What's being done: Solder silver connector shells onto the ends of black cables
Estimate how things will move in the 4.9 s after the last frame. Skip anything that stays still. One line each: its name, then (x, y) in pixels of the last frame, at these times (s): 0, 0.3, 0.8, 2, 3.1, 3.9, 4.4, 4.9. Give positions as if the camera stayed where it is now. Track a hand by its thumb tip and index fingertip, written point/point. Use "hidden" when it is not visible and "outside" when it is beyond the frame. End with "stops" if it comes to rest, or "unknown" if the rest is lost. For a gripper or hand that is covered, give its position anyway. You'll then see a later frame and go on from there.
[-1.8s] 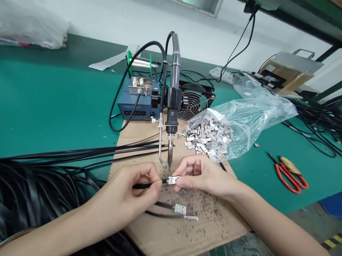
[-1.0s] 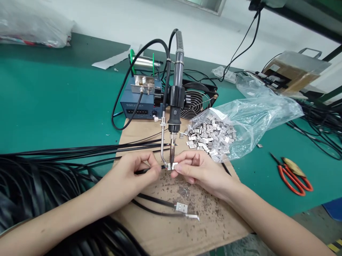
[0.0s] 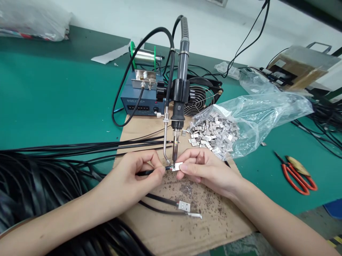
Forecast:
black flat cable: (144, 173) (145, 173) (145, 175) (145, 172) (146, 190) (149, 194) hidden hidden
silver connector shell: (178, 166) (178, 167) (177, 169) (178, 167) (180, 187) (186, 193) hidden hidden
black cable with silver plug: (170, 202) (170, 202) (170, 202) (170, 202) (170, 202) (170, 202) (170, 202) (154, 238)
black cable with silver plug: (175, 213) (175, 213) (175, 213) (175, 213) (175, 213) (175, 213) (175, 213) (151, 251)
left hand: (166, 170)/(156, 183) (166, 169)/(157, 181) (167, 171)/(157, 182) (164, 172)/(157, 181) (167, 193)/(156, 201) (173, 190)/(157, 206) unknown
right hand: (176, 167)/(177, 166) (177, 168)/(178, 167) (172, 176)/(176, 169) (177, 170)/(177, 167) (181, 198)/(183, 186) (187, 208)/(188, 189) (203, 160)/(202, 159) (197, 142)/(196, 148)

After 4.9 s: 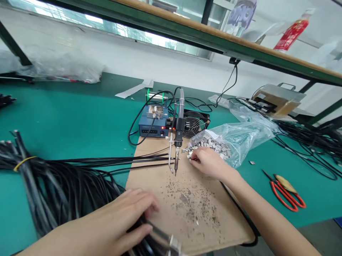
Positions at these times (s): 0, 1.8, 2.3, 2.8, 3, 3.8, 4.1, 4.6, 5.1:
black flat cable: hidden (155, 211) (142, 201) (151, 196) (152, 195) (157, 177) stops
left hand: (144, 231)/(154, 231) (149, 213)/(143, 223) (157, 204)/(144, 211) (159, 205)/(145, 206) (158, 199)/(139, 206) (173, 175)/(167, 183) (173, 177)/(169, 184) (172, 177)/(168, 182) (173, 177)/(168, 181)
right hand: (195, 159)/(194, 164) (174, 206)/(182, 220) (155, 208)/(159, 213) (154, 198)/(162, 211) (165, 201)/(170, 208) (176, 181)/(177, 174) (177, 181)/(177, 175) (177, 179)/(177, 173) (177, 177)/(177, 174)

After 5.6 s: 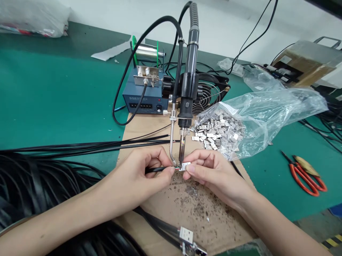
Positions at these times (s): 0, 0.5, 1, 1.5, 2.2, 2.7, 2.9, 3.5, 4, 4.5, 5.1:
right hand: (182, 172)/(184, 164) (179, 173)/(183, 163) (179, 170)/(183, 164) (182, 169)/(183, 167) (177, 177)/(182, 167) (180, 177)/(184, 168) (179, 177)/(183, 168) (183, 174)/(185, 168) (179, 175)/(183, 168) (185, 169)/(183, 168) (180, 172)/(183, 168)

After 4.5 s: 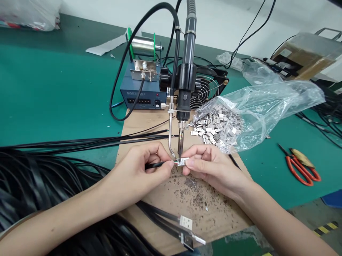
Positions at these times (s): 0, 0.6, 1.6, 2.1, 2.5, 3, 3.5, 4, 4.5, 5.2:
right hand: (184, 161)/(182, 161) (179, 165)/(182, 161) (180, 166)/(181, 160) (180, 167)/(182, 161) (181, 163)/(181, 160) (183, 161)/(182, 160) (179, 164)/(181, 160) (176, 169)/(181, 163) (176, 169)/(182, 162) (180, 167)/(183, 164)

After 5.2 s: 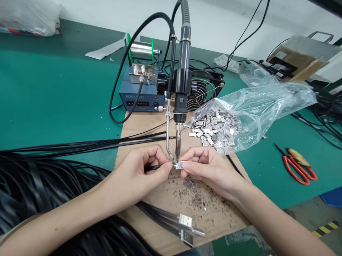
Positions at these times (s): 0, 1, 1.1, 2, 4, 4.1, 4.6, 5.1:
black flat cable: (152, 168) (152, 178) (152, 188) hidden hidden hidden hidden hidden
silver connector shell: (181, 165) (182, 176) (183, 192) hidden hidden hidden hidden hidden
black flat cable: hidden hidden hidden hidden (162, 209) (162, 208) (141, 166) (151, 166)
silver connector shell: hidden hidden hidden hidden (176, 233) (175, 236) (195, 182) (177, 161)
left hand: (175, 164)/(168, 175) (176, 176)/(167, 187) (172, 191)/(162, 200) (131, 211)/(133, 217) (161, 219)/(150, 240) (164, 219)/(147, 239) (154, 167)/(143, 175) (169, 165)/(162, 173)
right hand: (178, 168)/(180, 165) (178, 185)/(182, 178) (188, 191)/(187, 181) (186, 134)/(186, 131) (165, 226)/(180, 222) (162, 225)/(182, 224) (192, 187)/(195, 185) (174, 168)/(177, 160)

